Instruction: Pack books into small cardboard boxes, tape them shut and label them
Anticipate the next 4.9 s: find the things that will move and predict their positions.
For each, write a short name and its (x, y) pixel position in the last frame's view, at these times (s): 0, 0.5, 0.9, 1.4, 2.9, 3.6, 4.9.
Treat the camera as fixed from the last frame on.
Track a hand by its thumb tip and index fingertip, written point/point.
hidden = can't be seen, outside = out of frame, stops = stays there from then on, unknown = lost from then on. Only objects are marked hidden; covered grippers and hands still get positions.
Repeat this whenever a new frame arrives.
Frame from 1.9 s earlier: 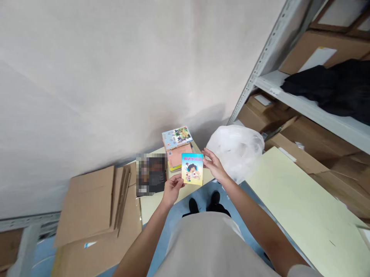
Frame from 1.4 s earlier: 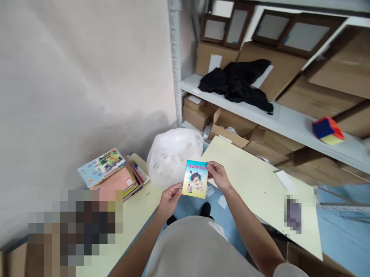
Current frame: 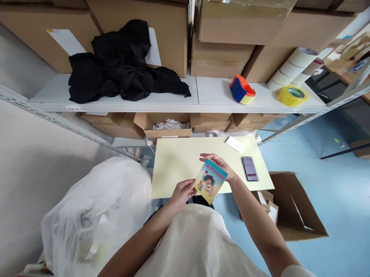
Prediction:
small blue and yellow picture book: (210, 181) (199, 164) (207, 165) (215, 167) (197, 163) (166, 148) (166, 146)
left hand: (197, 184)/(199, 183) (182, 175)/(190, 174) (197, 176)/(197, 176) (204, 177)/(201, 175) (190, 171)/(188, 167) (162, 154)/(162, 154) (205, 145)/(206, 139)
right hand: (211, 163)/(205, 159) (211, 154)/(209, 153) (218, 151)/(213, 151) (228, 154)/(222, 152) (205, 165)/(205, 166) (172, 151)/(170, 152) (238, 136)/(238, 137)

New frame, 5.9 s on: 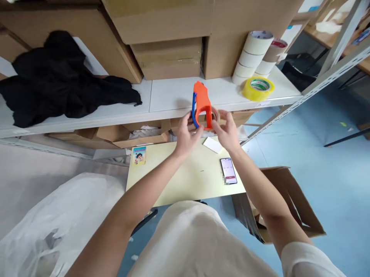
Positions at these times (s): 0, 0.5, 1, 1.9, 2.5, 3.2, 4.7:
orange and blue tape dispenser: (203, 109) (205, 167) stops
left hand: (203, 125)/(195, 112) (207, 179)/(203, 170) (208, 178)/(205, 169) (193, 181)/(191, 177) (106, 250)/(110, 237) (80, 272)/(85, 260) (12, 251)/(32, 232)
right hand: (214, 122)/(216, 111) (210, 177)/(213, 170) (211, 177)/(214, 168) (210, 176)/(213, 165) (145, 206)/(140, 207) (71, 239)/(75, 237) unknown

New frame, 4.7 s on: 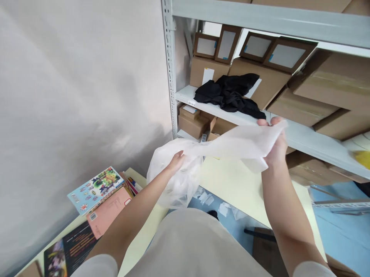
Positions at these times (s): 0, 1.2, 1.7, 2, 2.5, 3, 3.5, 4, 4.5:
small blue and yellow picture book: (217, 152) (217, 152) (217, 152) (217, 152) (217, 152) (217, 152) (217, 152) (217, 152) (228, 157)
white foam wrapping sheet: (237, 144) (235, 177) (232, 182) (232, 181) (225, 185) stops
left hand: (188, 156)/(190, 153) (216, 166)/(215, 168) (212, 178)/(212, 175) (223, 184)/(219, 175) (221, 189)/(217, 174) (218, 186)/(212, 169) (221, 180)/(215, 166) (215, 159)/(213, 153) (226, 161)/(225, 160)
right hand: (271, 125)/(272, 125) (275, 186)/(272, 184) (267, 188)/(266, 182) (261, 190)/(260, 183) (248, 203)/(253, 195) (240, 200)/(246, 188) (243, 192)/(248, 184) (220, 160)/(222, 156) unknown

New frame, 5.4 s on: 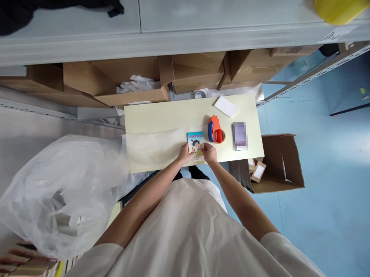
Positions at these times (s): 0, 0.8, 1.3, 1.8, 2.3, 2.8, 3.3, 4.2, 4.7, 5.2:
small blue and yellow picture book: (196, 142) (195, 143) (200, 142) (190, 141) (191, 142) (192, 142) (199, 142) (188, 142) (190, 139) (180, 139)
white foam wrapping sheet: (166, 148) (166, 148) (171, 149) (168, 149) (170, 149) (171, 148) (178, 143) (175, 147) (178, 143) (178, 143)
left hand: (194, 153)/(193, 145) (193, 161)/(194, 149) (199, 161)/(202, 148) unknown
right hand: (201, 149)/(201, 146) (201, 149)/(204, 151) (204, 151)/(207, 153) (188, 161)/(187, 153) (192, 160)/(190, 154) (198, 150)/(200, 143) (200, 149)/(204, 147) (196, 150)/(198, 146) (189, 149)/(193, 146) (185, 150)/(189, 143)

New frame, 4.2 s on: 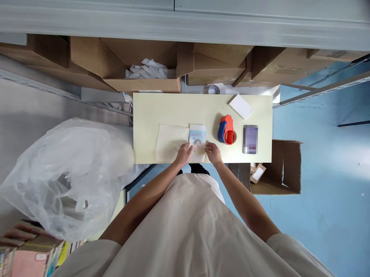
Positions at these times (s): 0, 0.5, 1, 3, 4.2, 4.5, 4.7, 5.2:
small blue and yellow picture book: (198, 140) (202, 138) (190, 136) (144, 110) hidden hidden hidden hidden
white foam wrapping sheet: (183, 142) (186, 140) (186, 139) (144, 108) stops
left hand: (193, 146)/(191, 144) (196, 143)/(201, 145) unknown
right hand: (205, 149)/(207, 144) (199, 148)/(202, 145) (194, 148)/(198, 141) (148, 119)/(152, 112) (143, 190)/(145, 185) (99, 252)/(103, 243) outside outside

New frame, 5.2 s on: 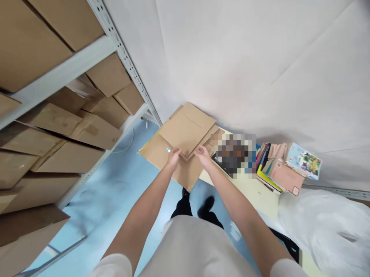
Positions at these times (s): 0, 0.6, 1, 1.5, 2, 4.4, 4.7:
small flattened cardboard box: (187, 129) (187, 129) (185, 143) (209, 172) outside outside outside
left hand: (181, 150)/(181, 150) (177, 148)/(176, 150) (166, 144)/(165, 144) (192, 156)/(188, 154) (296, 247)/(282, 234) outside outside
right hand: (194, 152)/(197, 146) (191, 144)/(193, 144) (194, 161)/(197, 162) (254, 186)/(260, 177) outside outside outside

